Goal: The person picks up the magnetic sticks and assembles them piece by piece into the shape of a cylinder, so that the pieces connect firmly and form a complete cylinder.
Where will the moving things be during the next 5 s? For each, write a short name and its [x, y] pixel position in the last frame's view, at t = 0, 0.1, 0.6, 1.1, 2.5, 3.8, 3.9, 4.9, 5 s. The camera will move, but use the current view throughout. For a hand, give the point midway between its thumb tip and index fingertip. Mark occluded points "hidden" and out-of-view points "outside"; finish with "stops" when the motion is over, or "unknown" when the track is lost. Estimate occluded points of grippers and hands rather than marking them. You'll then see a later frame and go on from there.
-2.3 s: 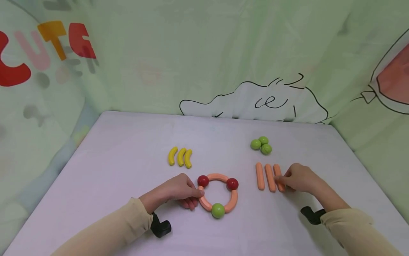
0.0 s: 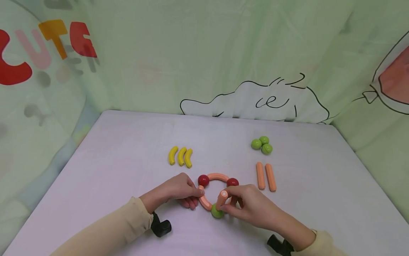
straight peach magnetic stick: [221, 200] [221, 200] [222, 201] [221, 201] [210, 201] [203, 195] stops
straight peach magnetic stick: [270, 177] [270, 177] [270, 177] [270, 177] [270, 177] [274, 178] [274, 177] [239, 192] [239, 192]
left hand: [209, 199] [210, 199] [210, 199] [210, 199] [204, 192] [209, 188] stops
right hand: [231, 208] [231, 208] [234, 200] [271, 168] [281, 182] [283, 180] [283, 178] [248, 197] [247, 197]

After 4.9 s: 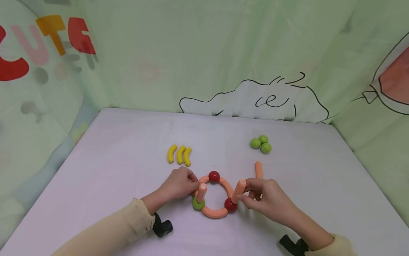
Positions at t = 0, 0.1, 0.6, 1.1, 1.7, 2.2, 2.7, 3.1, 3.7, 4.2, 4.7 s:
straight peach magnetic stick: [201, 193] [201, 193] [201, 193] [201, 193] [201, 193] [201, 192] [200, 188] [201, 182] [201, 182] [203, 177] [206, 174]
straight peach magnetic stick: [238, 191] [238, 191] [237, 193] [235, 197] [235, 197] [235, 197] [232, 204] [223, 210] [223, 210] [217, 210] [206, 208]
left hand: [208, 186] [208, 186] [208, 187] [208, 187] [205, 188] [203, 205] [204, 200] [204, 193] [206, 207] [205, 201] [206, 195]
right hand: [247, 196] [246, 196] [245, 199] [244, 201] [244, 202] [243, 208] [241, 214] [238, 221] [242, 198] [243, 206] [240, 218]

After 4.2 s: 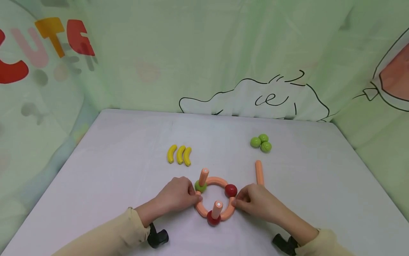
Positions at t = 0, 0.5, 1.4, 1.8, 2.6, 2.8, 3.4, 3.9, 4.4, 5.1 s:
straight peach magnetic stick: [203, 177] [206, 174] [209, 173] [208, 173] [221, 172] [224, 174] [228, 174] stops
straight peach magnetic stick: [217, 210] [206, 207] [202, 206] [202, 205] [196, 189] [196, 186] [198, 180] stops
left hand: [205, 200] [206, 195] [201, 199] [204, 214] [202, 200] [204, 197] [208, 191] stops
right hand: [243, 206] [240, 217] [243, 203] [243, 203] [239, 216] [238, 219] [243, 201] [246, 199] [273, 178] [264, 182]

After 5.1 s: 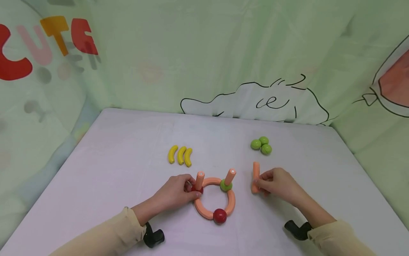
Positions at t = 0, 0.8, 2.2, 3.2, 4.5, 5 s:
straight peach magnetic stick: [256, 177] [229, 202] [224, 209] [217, 212] stops
right hand: [264, 184] [236, 210] [245, 196] [242, 209] [223, 218] [229, 214]

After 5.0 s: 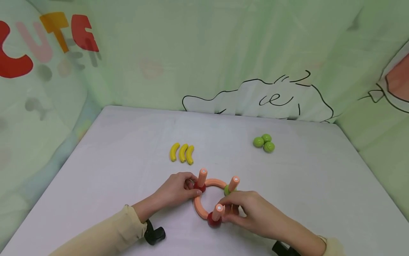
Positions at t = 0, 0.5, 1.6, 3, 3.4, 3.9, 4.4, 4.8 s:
green magnetic ball: [269, 147] [269, 147] [269, 147] [269, 147] [269, 147] [269, 148] [270, 152] [270, 158]
right hand: [232, 213] [241, 191] [241, 190] [252, 183] [276, 155] [280, 146] [281, 152] [278, 160]

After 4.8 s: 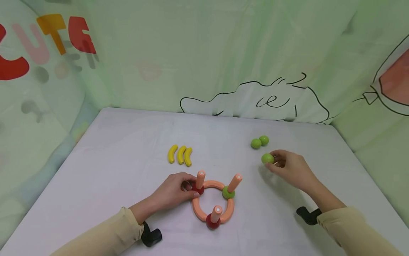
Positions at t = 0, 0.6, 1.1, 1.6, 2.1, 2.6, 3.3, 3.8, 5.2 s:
green magnetic ball: [268, 159] [247, 181] [221, 204] stops
right hand: [276, 161] [254, 184] [229, 208] [229, 209] [229, 210] [228, 210] [229, 211] [229, 212] [250, 182]

